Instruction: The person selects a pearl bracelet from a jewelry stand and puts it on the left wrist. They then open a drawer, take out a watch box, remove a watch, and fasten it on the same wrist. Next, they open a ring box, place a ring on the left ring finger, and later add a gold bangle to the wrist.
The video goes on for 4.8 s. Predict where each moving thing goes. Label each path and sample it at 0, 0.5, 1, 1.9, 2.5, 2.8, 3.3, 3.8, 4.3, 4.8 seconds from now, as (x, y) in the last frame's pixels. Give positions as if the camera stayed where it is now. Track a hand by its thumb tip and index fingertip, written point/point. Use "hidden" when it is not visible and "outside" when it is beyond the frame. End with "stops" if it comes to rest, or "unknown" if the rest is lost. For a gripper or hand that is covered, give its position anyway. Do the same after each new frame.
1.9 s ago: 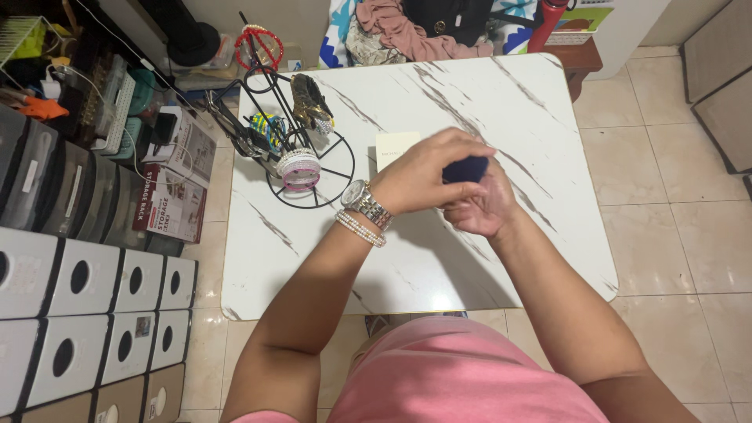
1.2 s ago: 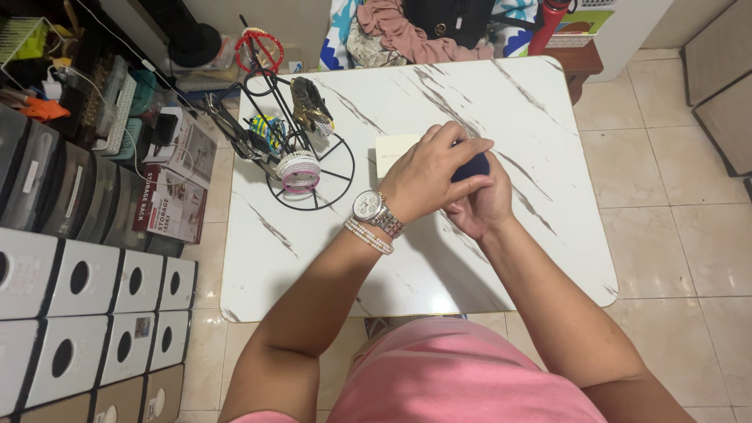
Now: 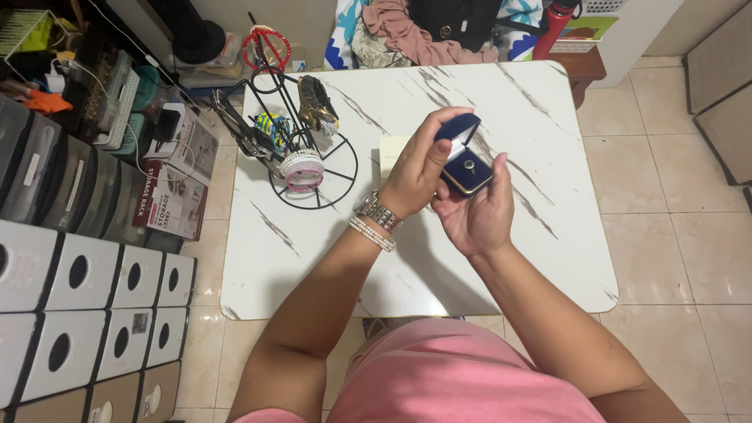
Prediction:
navy blue ring box: (465, 159) (455, 163) (446, 169) (469, 166) (460, 142) (458, 145) (465, 145) (460, 153) stops
ring with green stone: (469, 166) (448, 169) (437, 175) (454, 205) (466, 170) (464, 171) (464, 167) (485, 139) (510, 146) (530, 114)
left hand: (444, 144)/(463, 113) (438, 146)/(430, 134) (440, 181)/(428, 178) (455, 206)/(447, 202) (466, 173)/(460, 165) (464, 172)/(460, 164) (464, 170)/(459, 162) (488, 139)/(478, 132) (510, 149)/(504, 139) (519, 201)/(555, 142)
right hand: (506, 155)/(451, 157) (473, 167)/(462, 152) (452, 176)/(455, 148) (472, 154)/(474, 137) (463, 126)/(458, 110) (465, 131)/(457, 125) (470, 146)/(468, 126) (496, 145)/(488, 143) (525, 144)/(519, 148) (538, 121)/(541, 125)

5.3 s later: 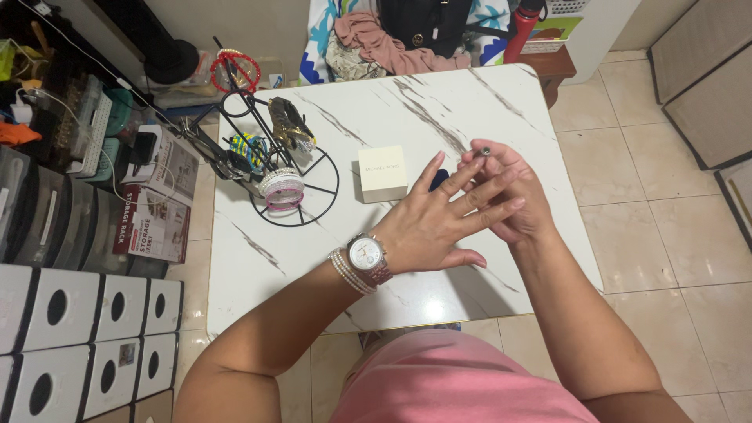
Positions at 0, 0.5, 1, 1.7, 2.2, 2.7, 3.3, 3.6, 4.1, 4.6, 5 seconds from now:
ring with green stone: (484, 152) (457, 181) (460, 185) (452, 197) (455, 203) (420, 266) outside outside outside outside hidden
left hand: (483, 269)/(520, 205) (490, 277)/(536, 212) (488, 280)/(537, 219) (478, 279)/(535, 230) (470, 278)/(529, 238) (450, 331)/(496, 297) outside outside outside outside outside
right hand: (491, 157)/(479, 146) (481, 188)/(461, 173) (487, 196)/(453, 176) (469, 202)/(456, 191) (469, 203)/(449, 194) (436, 241)/(418, 236) (220, 394)/(208, 396) outside outside outside outside

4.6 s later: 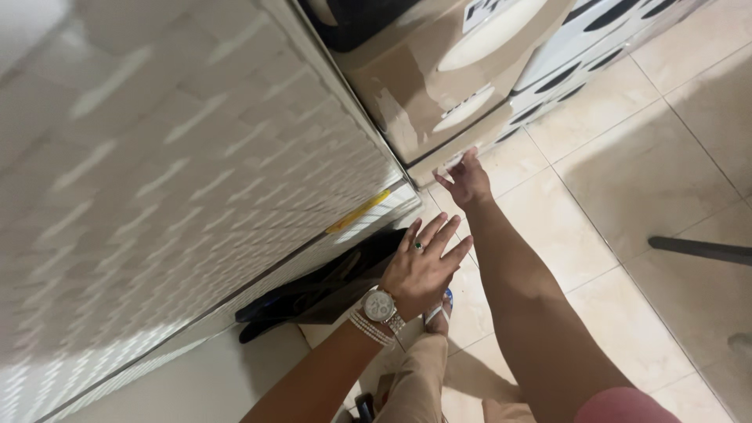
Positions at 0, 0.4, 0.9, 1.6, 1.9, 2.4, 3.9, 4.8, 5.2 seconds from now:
tan plastic drawer: (458, 159) (492, 210) (510, 244) stops
red heart-shaped ring box: hidden hidden hidden hidden hidden (524, 220) outside outside outside
left hand: (451, 269)/(469, 238) (442, 259)/(451, 239) (454, 219)/(466, 211) (498, 221)/(506, 216) (494, 222)/(506, 209) (525, 236)/(534, 202) outside unknown
right hand: (472, 150)/(457, 150) (506, 215)/(488, 211) (521, 248)/(505, 245) (532, 267)/(521, 262) (530, 265)/(520, 258) (551, 265)/(542, 260) outside outside outside

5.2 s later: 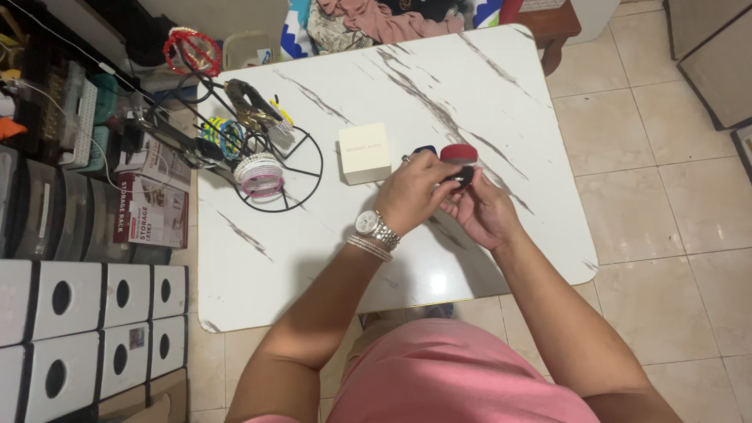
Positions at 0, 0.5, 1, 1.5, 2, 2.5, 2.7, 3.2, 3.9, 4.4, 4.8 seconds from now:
navy blue ring box: (424, 153) (424, 153) (424, 153) (424, 153) (424, 153) (423, 158) (431, 159) (354, 219) outside hidden hidden
red heart-shaped ring box: (459, 163) (467, 155) (463, 164) (456, 176) (434, 180) (370, 215) (333, 257) outside outside outside outside
silver band ring: (442, 195) (456, 171) (453, 177) (449, 183) hidden hidden hidden hidden hidden hidden hidden
left hand: (454, 184)/(456, 170) (452, 173)/(454, 168) (453, 170)/(454, 165) (445, 194)/(447, 189) (440, 205)/(429, 203) (392, 225)/(377, 229) (365, 252)/(351, 260) (229, 419)/outside outside outside outside
right hand: (480, 162)/(454, 165) (487, 156)/(462, 151) (478, 163)/(453, 164) (466, 173)/(444, 168) (451, 176)/(428, 175) (411, 173)/(428, 139) (420, 179)/(427, 150) (336, 258)/(332, 229) outside outside outside

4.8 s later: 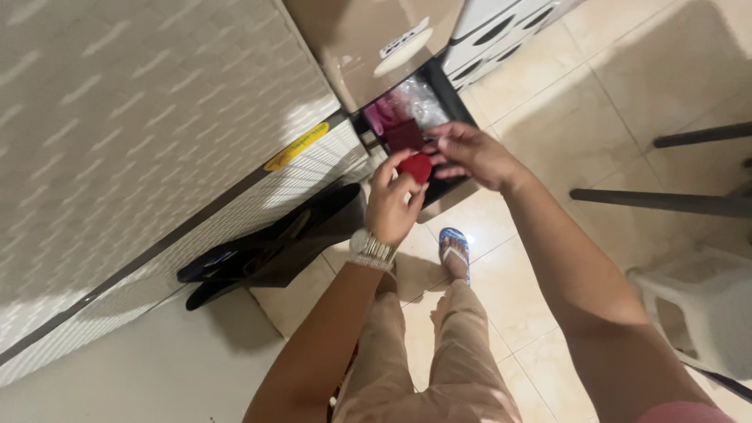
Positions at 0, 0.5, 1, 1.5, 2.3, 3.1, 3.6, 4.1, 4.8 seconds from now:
red heart-shaped ring box: (415, 168) (432, 174) (443, 183) stops
silver band ring: hidden (396, 182) (473, 228) (629, 321) outside outside outside outside hidden
left hand: (424, 189)/(412, 193) (412, 183)/(392, 188) (400, 187)/(405, 181) (620, 338)/(633, 327) outside outside outside outside outside
right hand: (443, 145)/(433, 136) (432, 178)/(436, 165) (444, 147)/(441, 137) (600, 323)/(644, 311) outside outside outside outside outside

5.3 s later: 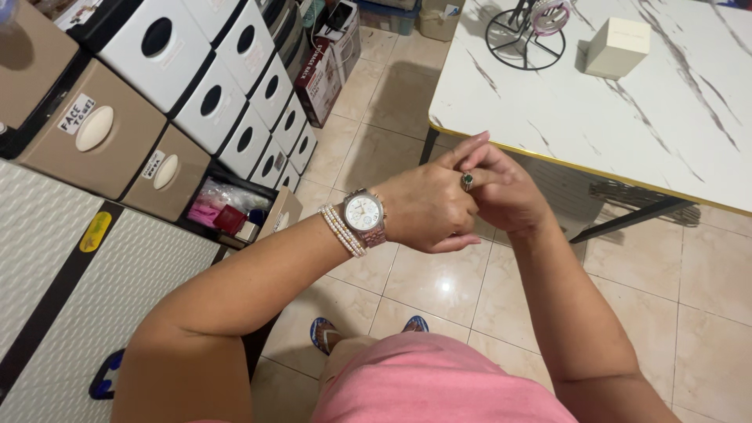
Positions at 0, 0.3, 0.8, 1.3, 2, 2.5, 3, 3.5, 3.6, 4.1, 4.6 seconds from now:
ring with green stone: (466, 180) (426, 186) hidden hidden hidden hidden hidden hidden hidden hidden hidden
dark red square box: (230, 220) (230, 220) (230, 220) (237, 220) (225, 204) (214, 191) (213, 189) (213, 191) (211, 190) (249, 222) hidden
beige box with gold emblem: (247, 231) (247, 231) (247, 231) hidden hidden hidden hidden (255, 238) (254, 230) (279, 168) (305, 175)
left hand: (473, 245)/(440, 229) (431, 236)/(409, 225) (285, 214)/(289, 211) (250, 219)/(243, 206) (239, 216)/(218, 192) (229, 196)/(203, 183) (228, 195)/(202, 182) (228, 195)/(198, 184) (225, 191)/(198, 186) (254, 226)/(242, 211) (251, 241)/(237, 221)
right hand: (487, 187)/(474, 163) (430, 196)/(421, 179) (326, 212)/(317, 183) (280, 216)/(275, 197) (255, 238)/(253, 223) (241, 233)/(239, 223) (240, 237)/(237, 232) (238, 225)/(247, 227) (234, 220)/(245, 224) (273, 156)/(288, 164) (313, 158)/(308, 170)

